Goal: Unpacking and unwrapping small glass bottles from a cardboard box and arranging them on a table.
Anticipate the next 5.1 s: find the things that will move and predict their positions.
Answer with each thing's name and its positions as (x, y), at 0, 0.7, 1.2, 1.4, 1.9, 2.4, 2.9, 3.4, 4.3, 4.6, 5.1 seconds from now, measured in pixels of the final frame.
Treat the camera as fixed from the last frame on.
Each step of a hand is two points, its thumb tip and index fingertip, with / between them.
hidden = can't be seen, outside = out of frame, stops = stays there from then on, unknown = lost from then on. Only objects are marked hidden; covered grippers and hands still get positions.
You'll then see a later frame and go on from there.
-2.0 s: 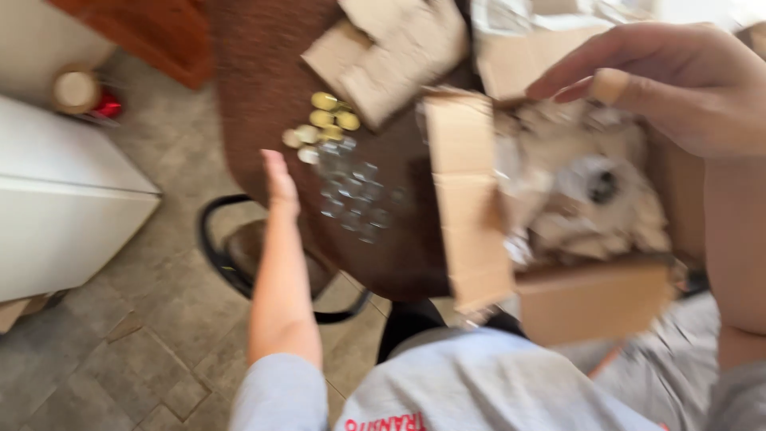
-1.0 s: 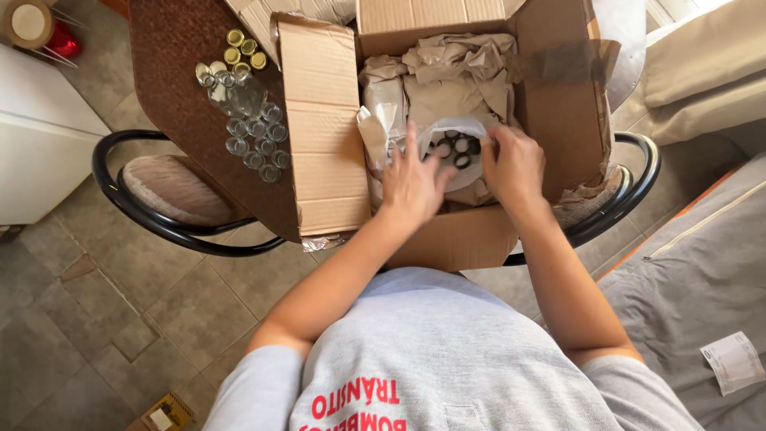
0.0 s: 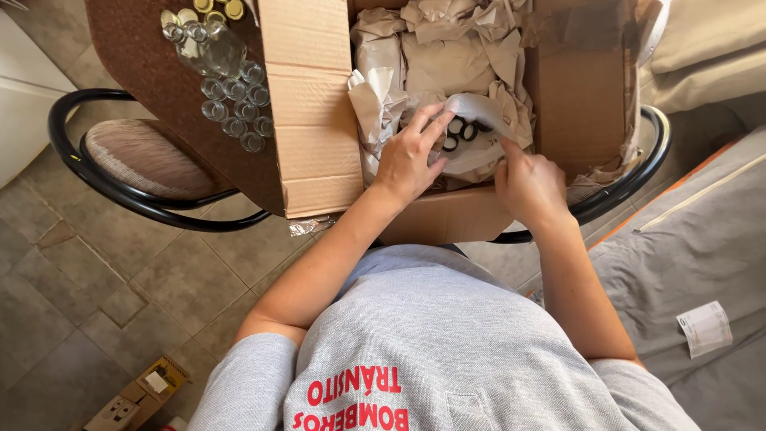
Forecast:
open cardboard box: (445, 102) (445, 102) (445, 102) (445, 102) (445, 102) (445, 102) (445, 102) (432, 95) (491, 28) (488, 41) (495, 52)
white plastic bag of black caps: (464, 134) (460, 130) (453, 129) (448, 126) (457, 130) (99, 16) (150, 56) stops
left hand: (438, 160)/(453, 114) (435, 158)/(452, 106) (425, 150)/(435, 103) (415, 147)/(420, 100) (417, 143)/(438, 122) (50, 75)/(38, 51) (160, 87)/(155, 76) (308, 199)/(308, 163) (351, 49)/(349, 8) (402, 164)/(412, 112) (414, 175)/(412, 124)
right hand: (505, 166)/(503, 142) (483, 157)/(471, 124) (469, 165)/(460, 151) (456, 165)/(441, 145) (474, 163)/(457, 135) (473, 153)/(462, 134) (465, 159)/(460, 135) unknown

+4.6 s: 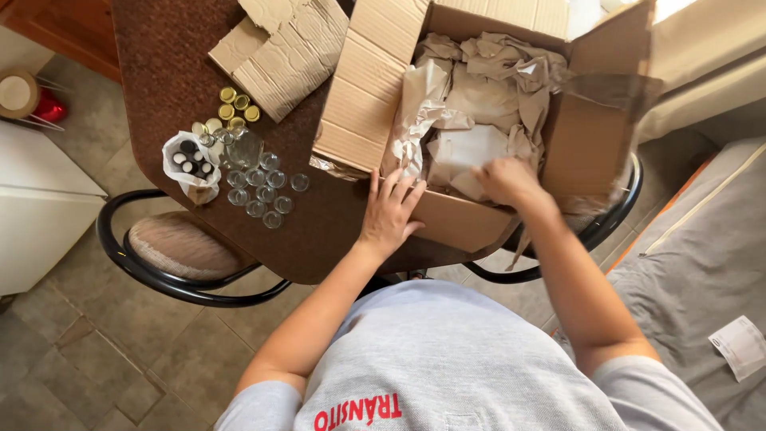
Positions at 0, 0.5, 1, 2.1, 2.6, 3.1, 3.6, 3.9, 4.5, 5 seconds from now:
open cardboard box: (479, 120) (483, 124) (483, 124) (483, 124) (477, 118) (477, 116) (480, 117) (482, 116) (475, 104) (475, 104)
crumpled taped packing paper: (421, 110) (421, 110) (427, 106) (455, 89) hidden hidden hidden hidden outside outside
off-white wrapping paper sheet: hidden hidden hidden hidden (425, 80) (425, 80) (429, 90) (435, 78) (477, 112) (462, 122)
left hand: (421, 227)/(425, 183) (434, 235)/(427, 193) (458, 117)/(455, 103) (465, 96)/(451, 62) (418, 177)/(416, 161) (419, 186)/(420, 183) (427, 201)/(425, 185) (428, 204)/(428, 184) (461, 122)/(451, 101) (444, 90)/(442, 119)
right hand: (472, 169)/(489, 180) (496, 179)/(507, 174) (490, 170)/(494, 158) (477, 98)/(487, 61) unknown

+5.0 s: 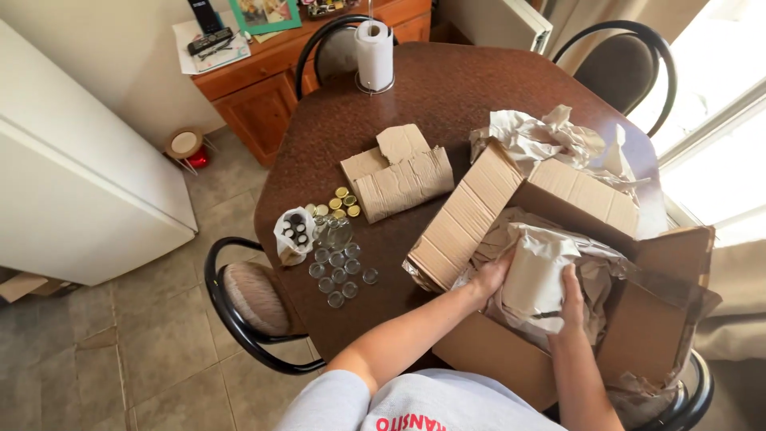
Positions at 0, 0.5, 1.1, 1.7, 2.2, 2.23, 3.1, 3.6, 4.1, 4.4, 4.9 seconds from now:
off-white wrapping paper sheet: (536, 275) (542, 283) (535, 272) (550, 258) (549, 270) (549, 269) (567, 256) (546, 276) stops
clear glass flask bottle: hidden hidden hidden hidden hidden hidden (518, 242) (521, 252) (580, 243) (604, 248) (365, 186)
clear glass flask bottle: hidden hidden hidden hidden hidden hidden (500, 248) (499, 260) (508, 266) (502, 263) (424, 298)
left hand: (526, 246)/(516, 267) (523, 251)/(545, 255) (531, 286)/(528, 272) (521, 282)/(527, 281) (524, 280)/(531, 272) (527, 278)/(532, 268) (507, 243)/(503, 239) (513, 265)/(505, 238) (524, 273)/(505, 260) (518, 272)/(505, 243) (428, 309)/(418, 282)
right hand: (567, 257)/(542, 266) (565, 271)/(552, 271) (580, 262)/(562, 272) (608, 266)/(589, 267) (601, 249)/(593, 257) (594, 250)/(594, 254) (584, 289)/(604, 272) (535, 255)/(536, 258) (573, 262)/(581, 268) (620, 312)/(615, 245) (380, 196)/(377, 175)

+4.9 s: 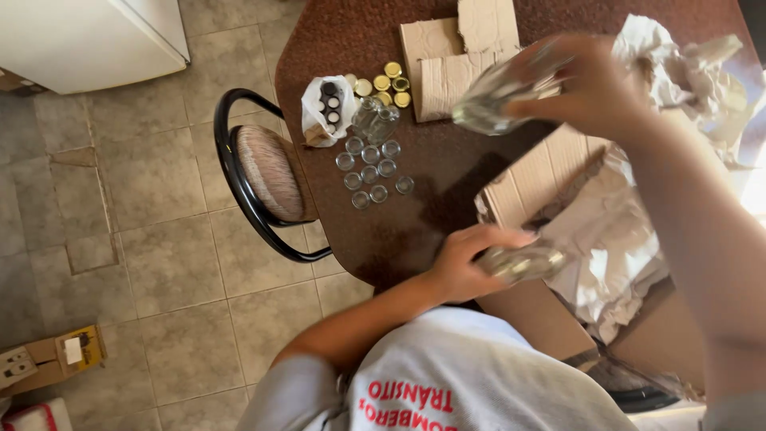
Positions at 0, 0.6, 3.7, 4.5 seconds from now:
open cardboard box: (616, 245) (616, 245) (616, 245) (589, 244)
clear glass flask bottle: (509, 96) (408, 125) (424, 142) (424, 142)
clear glass flask bottle: (522, 261) (390, 236) hidden hidden
left hand: (520, 272)/(526, 243) (399, 242)/(389, 219) (579, 247)/(579, 250) (604, 265)/(628, 256)
right hand: (510, 113)/(517, 80) (423, 135)/(413, 116) unknown

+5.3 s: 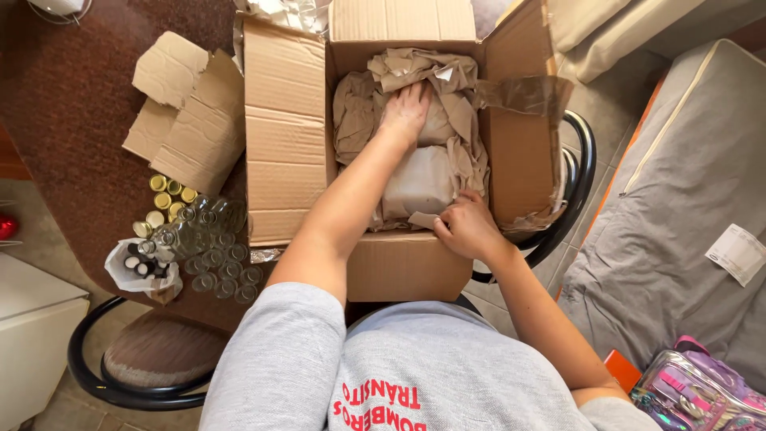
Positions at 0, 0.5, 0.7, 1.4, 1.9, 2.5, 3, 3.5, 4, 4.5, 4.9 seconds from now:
off-white wrapping paper sheet: (425, 117) (422, 115) (414, 119) (413, 149) (370, 118) (378, 137) (374, 135) (378, 147) (386, 149) (394, 152) (395, 148)
left hand: (410, 131)/(429, 83) (398, 134)/(422, 81) (399, 159)/(411, 78) (415, 198)/(379, 124) (390, 134)/(351, 118) (380, 127)/(347, 117) (384, 162)/(340, 142) (371, 209)/(379, 204) (386, 195)/(383, 203) (360, 192)/(353, 188) (404, 166)/(348, 121)
right hand: (436, 218)/(452, 233) (437, 211)/(450, 224) (429, 210)/(445, 205) (418, 130)/(459, 99) (396, 157)/(423, 113) (411, 195)/(415, 205) (387, 163)/(411, 149) (393, 149)/(418, 147) (411, 152)/(435, 149) (448, 144)/(443, 145) (435, 150)/(432, 157)

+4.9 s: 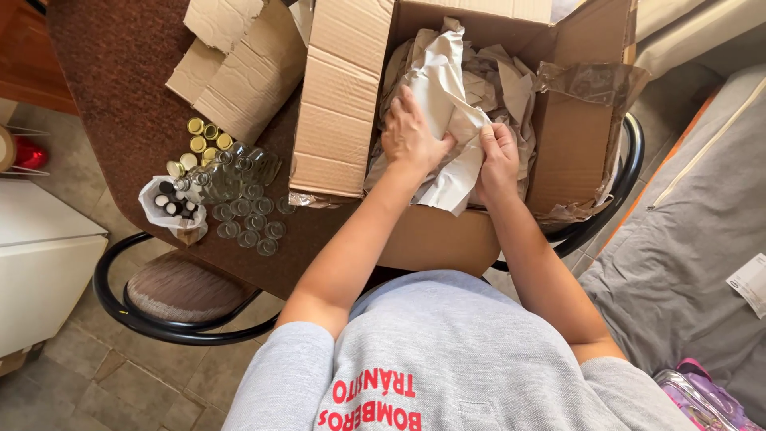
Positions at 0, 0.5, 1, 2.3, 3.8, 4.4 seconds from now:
off-white wrapping paper sheet: (445, 120) (470, 114) (475, 123) (484, 126) (403, 131) (403, 131)
clear glass flask bottle: hidden hidden hidden hidden (429, 147) (239, 192)
left hand: (451, 140)/(403, 86) (441, 137)/(403, 72) (452, 147)/(429, 96) (458, 141)/(425, 110) (416, 161)/(403, 125) (260, 187)/(238, 176)
right hand: (485, 127)/(481, 134) (539, 100)/(534, 109) (513, 122)/(529, 116) (474, 146)/(501, 138) (460, 177)/(454, 149) (447, 175)/(445, 151)

